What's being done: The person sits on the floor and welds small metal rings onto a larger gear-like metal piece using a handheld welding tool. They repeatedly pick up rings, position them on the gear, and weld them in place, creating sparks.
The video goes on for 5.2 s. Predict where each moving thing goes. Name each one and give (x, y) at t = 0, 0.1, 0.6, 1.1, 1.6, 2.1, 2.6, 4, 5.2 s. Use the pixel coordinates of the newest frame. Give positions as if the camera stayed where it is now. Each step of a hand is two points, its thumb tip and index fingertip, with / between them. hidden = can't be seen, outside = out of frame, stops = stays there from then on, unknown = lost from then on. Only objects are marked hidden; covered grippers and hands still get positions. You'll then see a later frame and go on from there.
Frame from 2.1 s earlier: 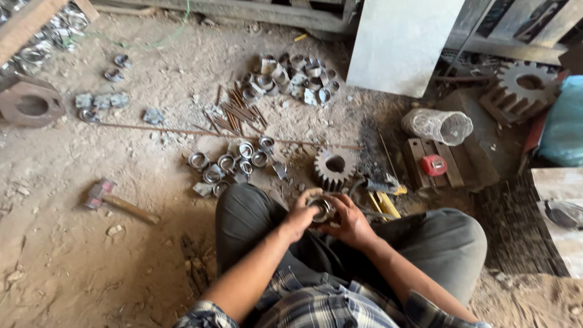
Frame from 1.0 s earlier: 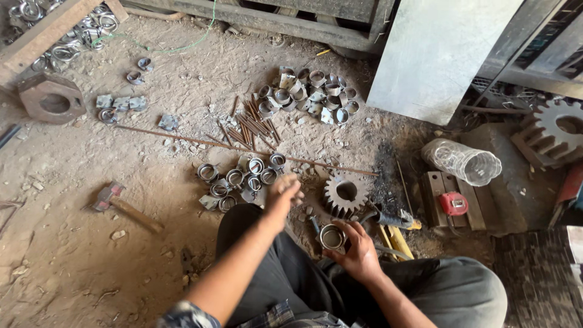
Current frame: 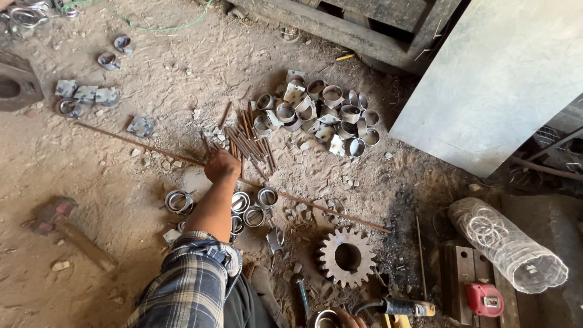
metal ring assembly: (327, 321) (328, 322) (337, 300) outside outside outside outside outside outside
short rusty metal rod: hidden hidden (276, 195) (343, 327) outside outside outside outside outside
left hand: (225, 153)/(222, 164) (228, 157)/(219, 163) (273, 213)/(275, 217) outside outside outside/(313, 321) outside/(309, 313) outside outside
right hand: (316, 322)/(337, 297) (317, 322)/(338, 296) (320, 313)/(342, 282) outside outside/(347, 326) outside outside outside outside

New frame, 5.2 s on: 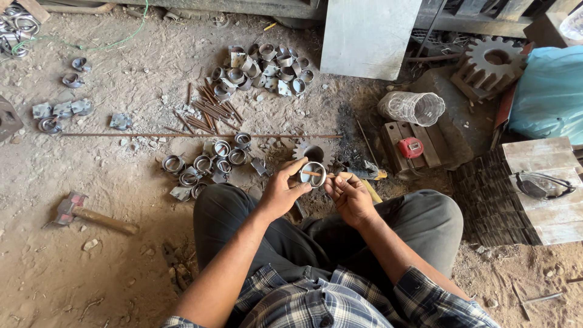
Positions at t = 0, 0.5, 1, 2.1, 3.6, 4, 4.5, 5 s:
short rusty metal rod: (319, 175) (317, 175) (333, 178) (332, 177) (318, 178) (329, 180) (322, 183) (315, 182)
left hand: (310, 186)/(306, 158) (306, 185)/(305, 159) (300, 185)/(304, 164) (299, 183)/(302, 163) (303, 186)/(296, 160) (325, 193)/(318, 163) (315, 191)/(310, 168) (304, 192)/(300, 168)
right hand: (341, 178)/(339, 176) (339, 179)/(339, 177) (336, 180)/(337, 179) (333, 180)/(334, 178) (332, 184)/(328, 176) (337, 183)/(328, 181) (331, 185)/(327, 184) (327, 187)/(323, 182)

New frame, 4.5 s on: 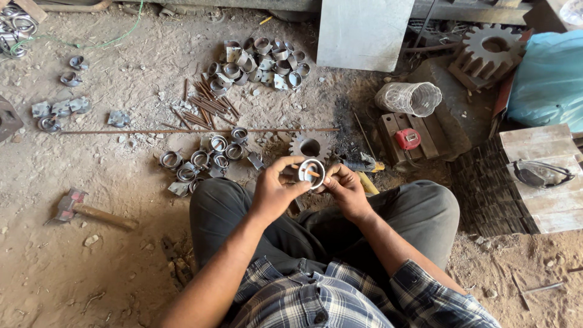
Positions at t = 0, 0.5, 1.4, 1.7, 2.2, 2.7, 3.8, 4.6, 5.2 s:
metal ring assembly: (311, 173) (303, 175) (300, 175) (299, 176) (300, 178) (295, 173) (292, 147) (293, 147) (285, 147)
short rusty metal rod: (318, 176) (311, 175) (307, 175) (303, 178) (296, 176) (298, 172) (295, 147) (297, 147) (288, 148)
yellow welding electrode holder: (366, 165) (366, 165) (366, 165) (366, 165) (366, 165) (366, 165) (363, 167) (409, 148) (373, 180)
left hand: (309, 185)/(304, 161) (299, 185)/(295, 162) (297, 187)/(291, 160) (296, 188)/(291, 161) (296, 190)/(292, 167) (293, 184)/(289, 161) (290, 155)/(277, 140) (288, 170)/(282, 152) (285, 166)/(280, 149)
right hand: (326, 178)/(323, 177) (323, 181)/(319, 175) (320, 182)/(316, 178) (319, 183)/(315, 181) (318, 185)/(314, 182) (335, 172)/(334, 166) (374, 157)/(363, 166) (400, 158)/(398, 154) (355, 189)/(359, 186)

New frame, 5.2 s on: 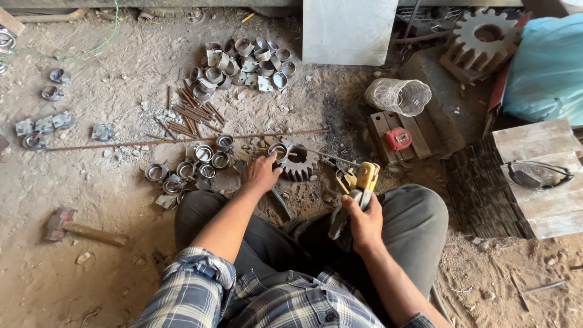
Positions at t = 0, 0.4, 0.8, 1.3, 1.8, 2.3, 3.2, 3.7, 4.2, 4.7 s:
left hand: (279, 172)/(273, 154) (276, 167)/(275, 154) (275, 165)/(275, 156) (273, 164)/(274, 156) (275, 163)/(274, 156) (275, 162)/(273, 155) (269, 159)/(269, 152) stops

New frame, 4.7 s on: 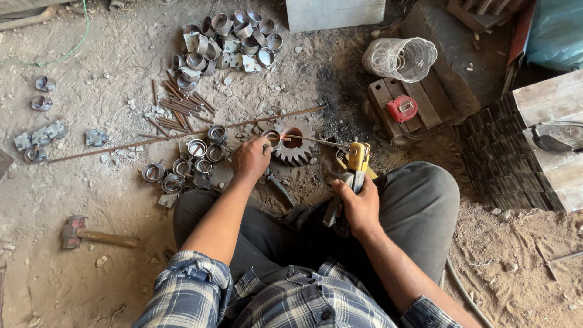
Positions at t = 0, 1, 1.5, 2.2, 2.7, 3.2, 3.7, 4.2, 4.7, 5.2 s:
left hand: (269, 149)/(267, 146) (266, 149)/(262, 146) (266, 151)/(263, 147) (273, 152)/(272, 151) (250, 141)/(257, 145) (262, 148)/(265, 152) (257, 146)/(260, 151) (272, 152)/(269, 152) (273, 166)/(267, 145) (273, 167)/(267, 146)

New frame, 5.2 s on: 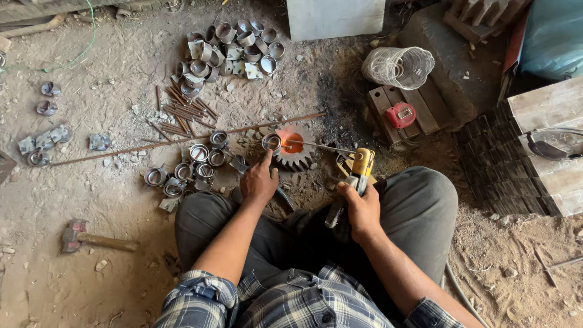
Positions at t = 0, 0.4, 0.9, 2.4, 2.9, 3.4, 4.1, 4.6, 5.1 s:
metal ring assembly: (271, 142) (268, 142) (270, 142) (273, 141) (273, 141) (275, 151) (191, 172) (179, 168) hidden
short rusty metal rod: (276, 144) hidden hidden (277, 142) (277, 142) (282, 154) (192, 168) hidden hidden
yellow welding electrode holder: (360, 173) (354, 170) (361, 172) (366, 169) (369, 171) (376, 177) (377, 179) (385, 172) (394, 125)
left hand: (275, 170)/(269, 149) (274, 168)/(268, 148) (274, 169)/(267, 154) (273, 171)/(269, 160) (276, 170)/(274, 168) (273, 160)/(276, 158) (187, 173)/(191, 170) (207, 205)/(206, 205) (215, 198)/(213, 195)
right hand: (344, 186)/(346, 186) (337, 182)/(340, 181) (345, 182)/(350, 180) (350, 180)/(350, 171) (354, 181)/(351, 170) (364, 185)/(362, 184) (365, 186)/(364, 185) (371, 177)/(369, 175) (391, 117)/(383, 123)

